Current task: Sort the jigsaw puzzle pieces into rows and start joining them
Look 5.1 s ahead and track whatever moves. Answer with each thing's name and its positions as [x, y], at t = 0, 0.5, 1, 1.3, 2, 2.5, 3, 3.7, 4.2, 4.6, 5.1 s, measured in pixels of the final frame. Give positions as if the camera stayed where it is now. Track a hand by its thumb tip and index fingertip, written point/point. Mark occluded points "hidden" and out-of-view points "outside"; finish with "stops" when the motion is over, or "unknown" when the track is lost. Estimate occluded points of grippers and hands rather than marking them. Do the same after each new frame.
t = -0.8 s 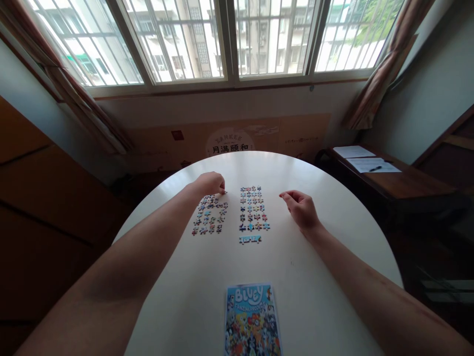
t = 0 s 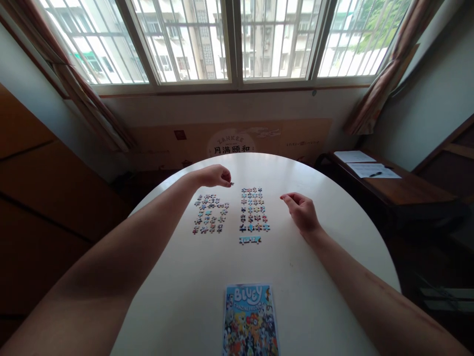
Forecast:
light blue jigsaw piece: [231, 184] [233, 240] [235, 241] [238, 240] [239, 240] [238, 241] [234, 241] stops
left hand: [229, 188]/[228, 186] [231, 246]/[231, 245] [232, 243]/[234, 245] [233, 241]/[237, 242] [235, 239]/[239, 242] [231, 242]/[234, 247] [222, 234]/[236, 239] [228, 245]/[241, 250] [232, 247]/[238, 253] [220, 228]/[228, 228] [204, 215]/[210, 214]
right hand: [283, 195]/[280, 200] [257, 220]/[258, 226] [250, 239]/[246, 241] [249, 244]/[246, 248] [248, 243]/[246, 249] [248, 244]/[246, 249] [261, 240]/[257, 241] [259, 247]/[254, 250] [259, 246]/[254, 250] [259, 246]/[254, 249] [258, 242]/[251, 245]

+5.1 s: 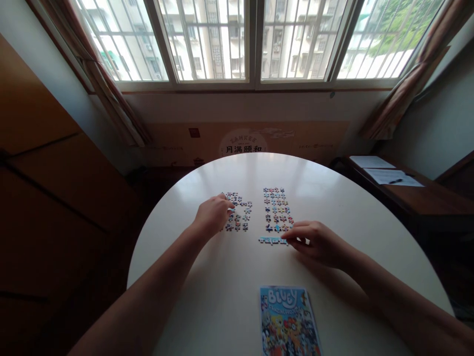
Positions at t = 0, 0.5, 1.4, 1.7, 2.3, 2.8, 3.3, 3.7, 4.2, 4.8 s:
light blue jigsaw piece: hidden hidden [231, 209] [239, 213] [255, 235] [256, 237] stops
left hand: [228, 211]/[233, 210] [230, 210]/[233, 210] [229, 207]/[230, 208] [237, 216]/[238, 216] [254, 239]/[258, 236] [254, 240]/[257, 237] [255, 235]/[257, 237] [256, 236]/[258, 240] [256, 233]/[258, 237] [253, 240]/[261, 246]
right hand: [290, 241]/[281, 243] [290, 237]/[282, 239] [290, 238]/[281, 239] [287, 238]/[280, 241] [282, 244]/[274, 246] [280, 247]/[274, 247] [287, 239]/[279, 240] [289, 241]/[281, 241] [299, 229]/[292, 228] [293, 240]/[287, 241]

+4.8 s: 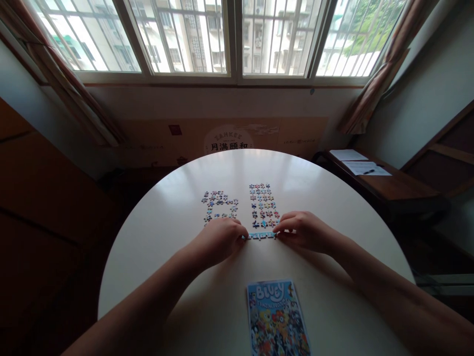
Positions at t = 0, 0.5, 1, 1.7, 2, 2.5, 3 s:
left hand: [240, 239]/[248, 244] [239, 238]/[243, 246] [240, 242]/[246, 246] [204, 187]/[200, 211] [196, 192]/[193, 211] [206, 193]/[203, 211] [202, 188]/[204, 207]
right hand: [280, 235]/[274, 237] [279, 234]/[274, 239] [280, 235]/[274, 240] [295, 205]/[304, 231] [299, 208]/[305, 230] [301, 199]/[307, 220] [302, 197]/[307, 219]

